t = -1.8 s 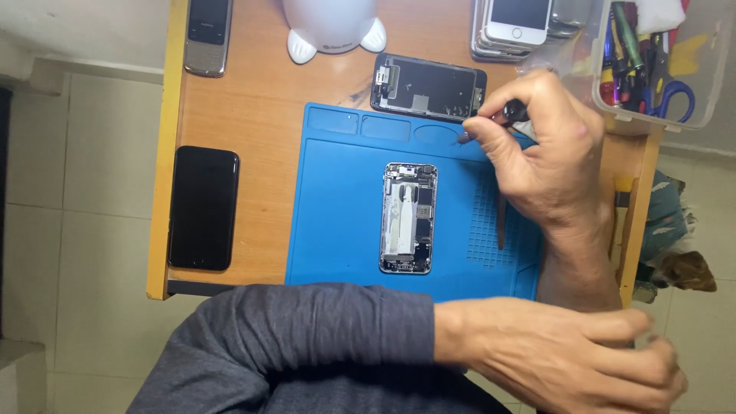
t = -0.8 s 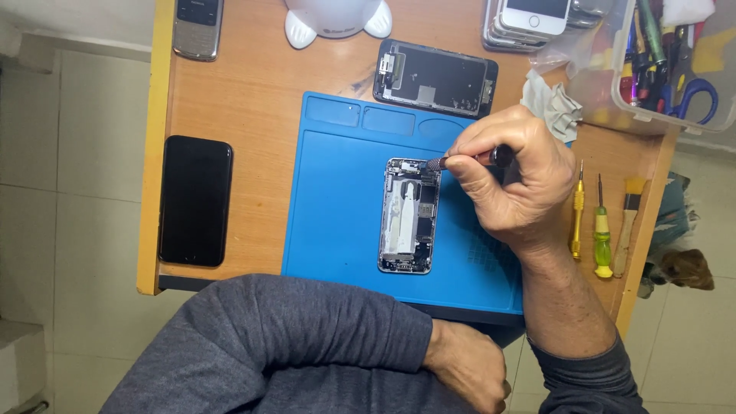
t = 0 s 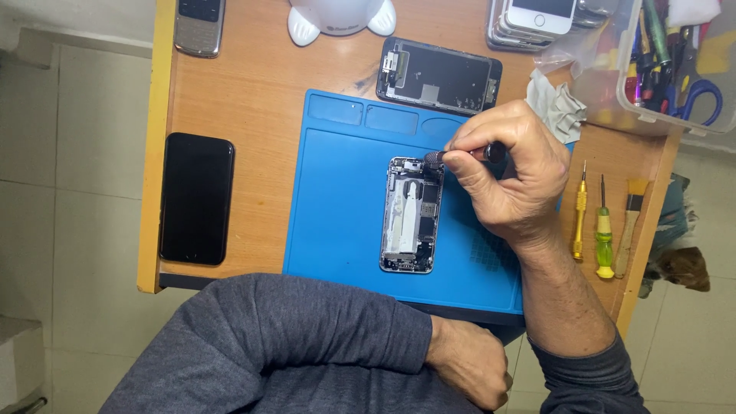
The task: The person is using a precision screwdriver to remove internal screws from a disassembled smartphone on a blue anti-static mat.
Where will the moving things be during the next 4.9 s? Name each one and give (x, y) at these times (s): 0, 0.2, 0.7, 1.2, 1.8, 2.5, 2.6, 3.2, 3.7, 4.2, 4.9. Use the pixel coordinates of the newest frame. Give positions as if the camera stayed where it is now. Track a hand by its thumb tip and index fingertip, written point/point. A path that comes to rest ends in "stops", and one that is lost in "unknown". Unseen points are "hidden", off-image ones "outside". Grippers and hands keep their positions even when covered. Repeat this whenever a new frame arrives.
dark red precision screwdriver: (467, 155) (460, 156) (452, 156) (450, 155) (453, 157) (441, 155) (442, 154) (450, 153) (435, 153) (426, 158) (426, 159)
right hand: (449, 147)/(462, 146) (441, 151)/(453, 146) (434, 151)/(447, 147) (431, 153)/(445, 146) (431, 151)/(447, 147) (410, 158)/(432, 145) (410, 157)/(432, 148) (414, 152)/(437, 147) (409, 156)/(421, 114) (422, 141)/(417, 117) (424, 148)/(427, 122)

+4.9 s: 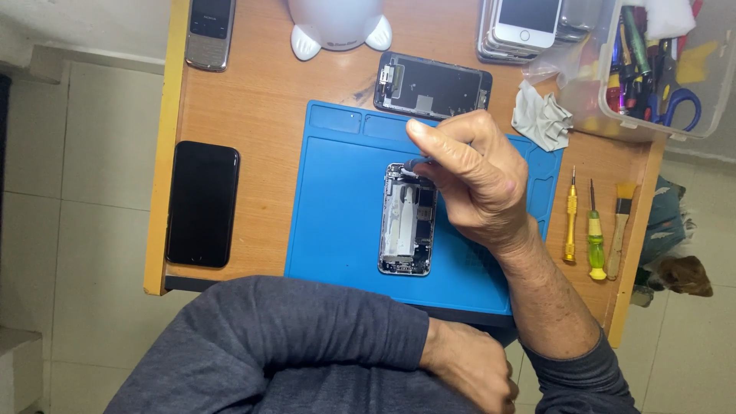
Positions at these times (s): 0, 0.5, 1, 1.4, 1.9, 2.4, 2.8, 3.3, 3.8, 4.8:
dark red precision screwdriver: (420, 162) (430, 159) (431, 155) stops
left hand: (488, 381)/(489, 391) (387, 189)/(370, 180) (391, 197)/(383, 180) (393, 195)/(384, 179) (391, 189)/(385, 178) stops
right hand: (417, 153)/(419, 128) (426, 154)/(429, 122) (430, 154)/(427, 120) (431, 154)/(430, 119) (433, 153)/(430, 119) (425, 160)/(427, 120) (423, 157)/(423, 121) (433, 152)/(424, 121) (431, 153)/(426, 118) (429, 158)/(422, 120)

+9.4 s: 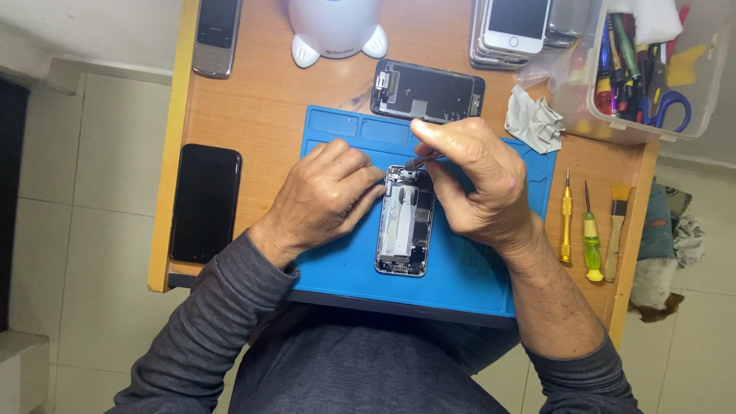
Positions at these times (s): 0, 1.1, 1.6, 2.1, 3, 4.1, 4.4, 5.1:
dark red precision screwdriver: (424, 159) (424, 159) (421, 159) (425, 159) (426, 157) (456, 121) (456, 124) (466, 128)
left hand: (383, 183)/(379, 179) (384, 183)/(379, 180) (384, 183)/(379, 179) (382, 183)/(379, 179) (383, 182)/(380, 179) (397, 146)/(403, 132) (399, 148)/(403, 133) (388, 145)/(386, 145)
right hand: (426, 156)/(415, 123) (426, 157)/(414, 126) (415, 161)/(408, 128) (417, 161)/(411, 125) (426, 155)/(417, 130) (453, 118)/(461, 98) (455, 118)/(462, 96) (459, 120)/(465, 87)

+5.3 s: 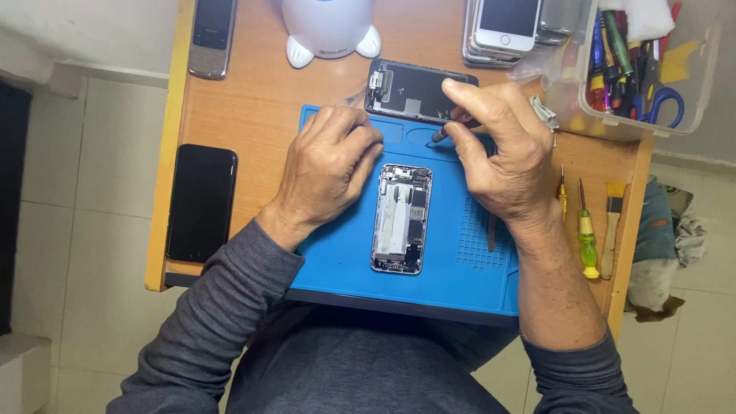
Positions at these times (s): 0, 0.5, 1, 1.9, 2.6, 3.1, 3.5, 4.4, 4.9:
dark red precision screwdriver: (454, 127) (450, 126) (448, 128) (437, 158) (430, 160) (427, 161) (415, 164) (408, 167) (414, 163)
left hand: (380, 143)/(378, 142) (363, 137)/(324, 127) (301, 132)/(308, 172) (300, 126)/(314, 163) stops
right hand: (447, 119)/(447, 84) (445, 124)/(441, 86) (447, 123)/(441, 87) (416, 159)/(421, 131) (411, 157)/(411, 134) (408, 158)/(407, 135) (398, 164)/(396, 133) (404, 164)/(389, 133) (401, 163)/(396, 127)

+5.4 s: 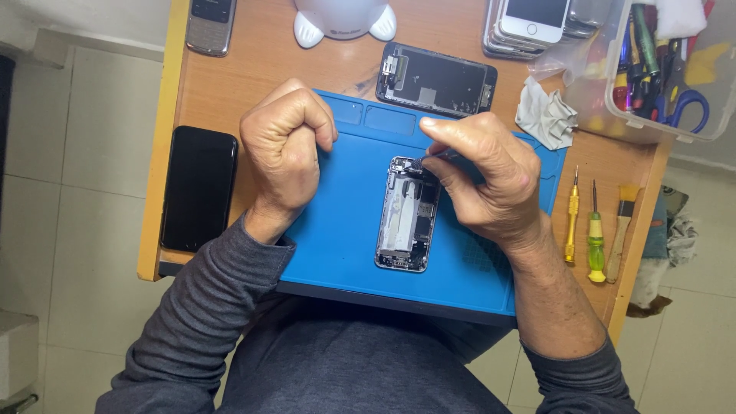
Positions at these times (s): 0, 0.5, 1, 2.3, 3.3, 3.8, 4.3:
dark red precision screwdriver: (439, 156) (427, 162) (425, 161) (431, 156) (432, 154) (430, 155) (438, 154)
left hand: (313, 115)/(327, 153) (313, 114)/(327, 154) (314, 113)/(328, 153) (314, 115)/(328, 154) (286, 96)/(285, 82) (292, 96)/(295, 90) (294, 95)/(299, 93)
right hand: (421, 152)/(421, 120) (416, 158)/(413, 131) (414, 159)/(406, 126) (423, 157)/(420, 119) (428, 154)/(426, 125) (427, 153)/(426, 122) (431, 151)/(436, 124)

